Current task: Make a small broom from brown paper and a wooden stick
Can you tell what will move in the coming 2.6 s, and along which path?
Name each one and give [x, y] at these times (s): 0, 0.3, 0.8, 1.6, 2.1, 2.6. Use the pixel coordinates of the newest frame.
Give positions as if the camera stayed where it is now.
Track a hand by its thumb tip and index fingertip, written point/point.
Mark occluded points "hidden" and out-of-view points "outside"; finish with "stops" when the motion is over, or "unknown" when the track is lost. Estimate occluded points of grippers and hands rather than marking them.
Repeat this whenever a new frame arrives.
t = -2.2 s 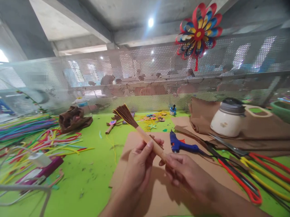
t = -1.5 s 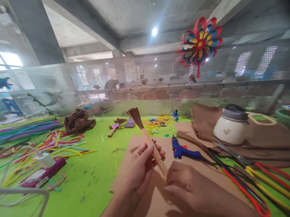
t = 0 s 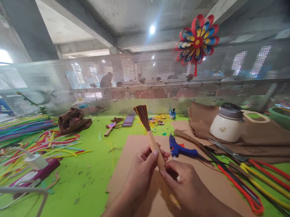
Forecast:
small brown paper broom: [153, 142] [154, 141] [158, 140] [158, 144] [160, 143] [158, 145]
left hand: [159, 151]/[162, 149] [160, 152]/[164, 150] [163, 153]/[169, 156] [164, 153]/[169, 154] [165, 154]/[169, 153] [164, 155]/[166, 152]
right hand: [162, 171]/[163, 179] [164, 165]/[166, 177] [164, 168]/[162, 176] [161, 164]/[158, 166] [162, 161]/[161, 165] [161, 163]/[161, 169]

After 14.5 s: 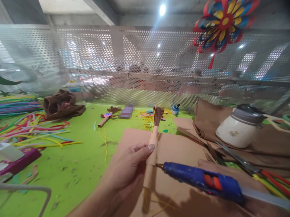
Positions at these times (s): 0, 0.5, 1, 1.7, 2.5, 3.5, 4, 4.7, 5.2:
small brown paper broom: [153, 148] [147, 140] [150, 137] [149, 132] [149, 133] [149, 135] [149, 136] [152, 136] [153, 138]
blue hot glue gun: [204, 180] [186, 150] [175, 144] stops
left hand: [158, 148]/[161, 151] [152, 143]/[155, 144] [154, 148]/[158, 147] [155, 147]/[157, 145] [156, 149]/[157, 147] [159, 151]/[159, 143] [155, 154]/[159, 146] [158, 155]/[159, 144] [157, 156]/[161, 149]
right hand: [208, 187]/[197, 181] [189, 157]/[183, 147] [182, 154]/[174, 149] [156, 166]/[154, 173] [157, 169]/[154, 172] [161, 167]/[158, 167] [163, 174]/[159, 174] [163, 176]/[161, 174] [165, 179]/[162, 179]

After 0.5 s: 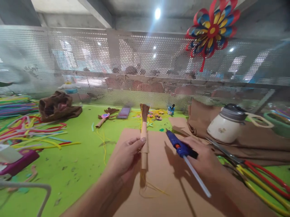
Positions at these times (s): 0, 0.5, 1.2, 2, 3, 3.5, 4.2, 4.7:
small brown paper broom: [144, 137] [147, 134] [145, 129] [146, 130] [146, 132] [145, 133] [148, 133] [149, 134]
blue hot glue gun: [180, 146] [170, 142] stops
left hand: [149, 139]/[152, 140] [150, 143]/[154, 143] [151, 142]/[153, 141] [152, 144]/[153, 142] [155, 146]/[155, 139] [151, 149]/[155, 141] [153, 149]/[155, 140] [153, 150]/[157, 144]
right hand: [182, 152]/[177, 143] [175, 149]/[169, 145] [152, 158]/[150, 165] [153, 161]/[150, 164] [157, 160]/[154, 160] [158, 165]/[155, 166] [158, 167]/[156, 166] [160, 170]/[158, 170]

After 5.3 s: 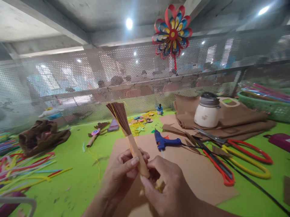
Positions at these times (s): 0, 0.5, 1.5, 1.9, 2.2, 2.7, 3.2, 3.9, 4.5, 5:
small brown paper broom: [133, 145] [135, 146] [133, 143] [143, 138] [145, 140] [135, 144] [132, 147] [147, 164] [153, 176] [154, 173]
left hand: [138, 160]/[143, 154] [140, 159]/[145, 162] [138, 156]/[142, 142] [130, 146]/[132, 148] [127, 145]/[125, 161] [147, 158]/[151, 149] [141, 157]/[145, 153] [147, 185]/[157, 183] [150, 203]/[165, 202] [152, 196]/[167, 193]
right hand: [148, 176]/[147, 178] [148, 176]/[147, 178] [145, 174]/[143, 171] [148, 157]/[150, 156] [151, 156]/[152, 155] [147, 164]/[147, 160] [148, 162]/[148, 156] [154, 168]/[155, 170] [155, 182]/[147, 175] [155, 175]/[149, 176]

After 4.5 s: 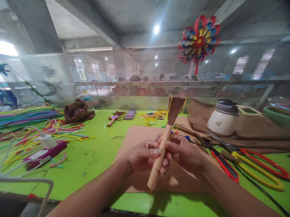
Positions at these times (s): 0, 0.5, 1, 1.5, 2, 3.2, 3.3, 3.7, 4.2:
small brown paper broom: [164, 142] [165, 141] [167, 134] [167, 133] [168, 134] [140, 124] [140, 123] [140, 123] [149, 122]
left hand: [161, 153]/[170, 161] [163, 151]/[173, 156] [165, 141]/[170, 146] [166, 141]/[172, 148] [166, 143]/[172, 147] [143, 126]/[146, 130] [143, 125]/[145, 130] [142, 126]/[145, 128] [152, 130]/[153, 133]
right hand: [165, 145]/[159, 143] [165, 142]/[160, 143] [168, 135]/[168, 140] [168, 135]/[161, 138] [168, 136]/[163, 140] [147, 152]/[147, 162] [148, 152]/[147, 162] [148, 155]/[146, 166] [149, 151]/[149, 153]

